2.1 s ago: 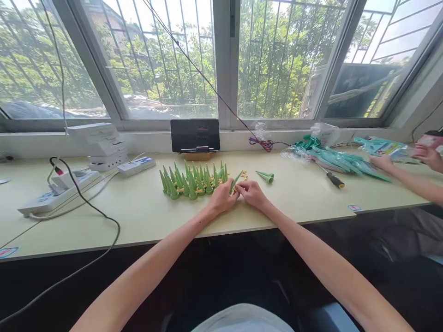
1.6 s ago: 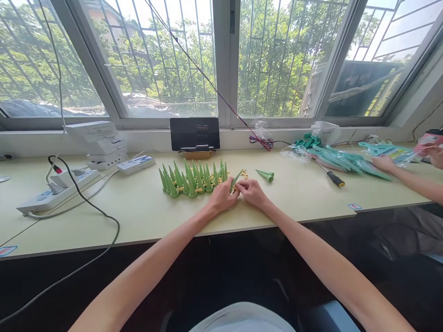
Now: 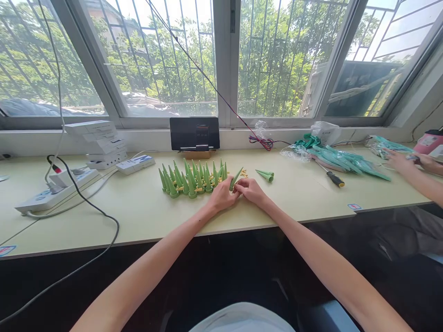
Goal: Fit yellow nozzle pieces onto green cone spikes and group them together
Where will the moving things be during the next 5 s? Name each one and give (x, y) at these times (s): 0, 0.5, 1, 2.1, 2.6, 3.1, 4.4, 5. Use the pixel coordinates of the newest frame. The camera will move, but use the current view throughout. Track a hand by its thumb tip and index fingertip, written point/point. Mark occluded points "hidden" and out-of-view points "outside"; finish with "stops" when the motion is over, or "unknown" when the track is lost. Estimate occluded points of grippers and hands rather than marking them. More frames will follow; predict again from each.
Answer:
right hand: (234, 186)/(235, 191) (239, 183)/(237, 188) (238, 182)/(239, 189) (237, 186)/(236, 188) (236, 186)/(237, 191) (251, 176)/(249, 175) (239, 178)/(234, 172) (235, 179)/(230, 180)

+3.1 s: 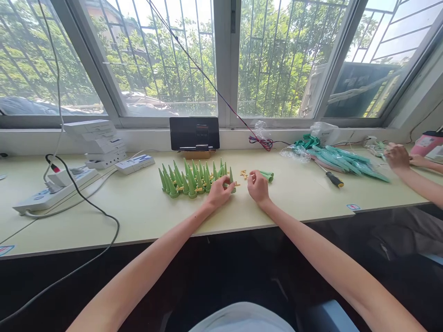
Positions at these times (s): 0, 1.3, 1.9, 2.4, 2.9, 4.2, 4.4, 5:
yellow nozzle piece: hidden hidden hidden hidden (237, 184) (247, 182) (246, 180) (253, 179)
green cone spike: (226, 170) (226, 170) (232, 169) (231, 171) (234, 175) stops
right hand: (251, 176)/(249, 175) (238, 178)/(234, 172) (235, 179)/(230, 180) (236, 178)/(236, 185) (239, 184)/(235, 189) (247, 184)/(246, 186) (248, 182)/(246, 184) (256, 174)/(253, 180)

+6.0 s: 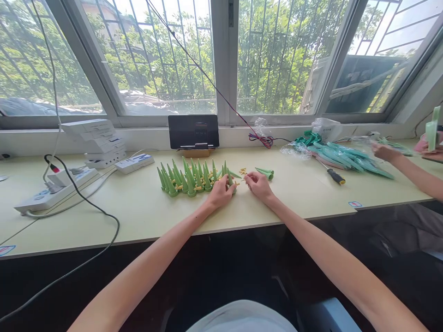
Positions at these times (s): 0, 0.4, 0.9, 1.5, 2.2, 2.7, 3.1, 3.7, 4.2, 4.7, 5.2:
green cone spike: (230, 182) (231, 182) (231, 182) (233, 183) (236, 193) (237, 189) (236, 188) (237, 192) (238, 192) (237, 191) (233, 188)
left hand: (236, 185)/(235, 182) (236, 184)/(235, 180) (237, 184)/(235, 179) (236, 181)/(233, 176) (236, 183)/(235, 185) (241, 189)/(232, 191) (241, 186)/(237, 188) (238, 185)/(236, 192) (238, 185)/(237, 190) (243, 193)/(241, 190) (240, 188)/(239, 185)

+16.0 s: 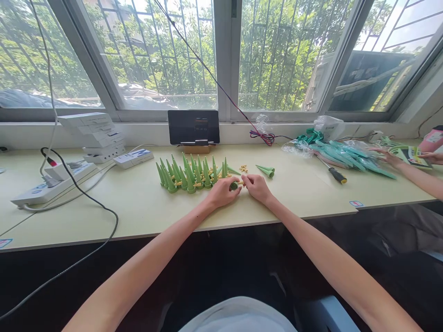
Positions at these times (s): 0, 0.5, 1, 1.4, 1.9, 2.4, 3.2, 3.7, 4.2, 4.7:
green cone spike: (234, 186) (234, 187) (234, 185) (234, 186) (235, 181) (234, 174) (233, 180) stops
right hand: (241, 175)/(248, 187) (241, 175)/(248, 187) (241, 178)/(246, 186) (242, 177)/(249, 188) (242, 177)/(244, 185) (240, 179)/(241, 182) (240, 179)/(239, 179) (240, 179)/(240, 181) (241, 178)/(242, 184) (242, 177)/(243, 185)

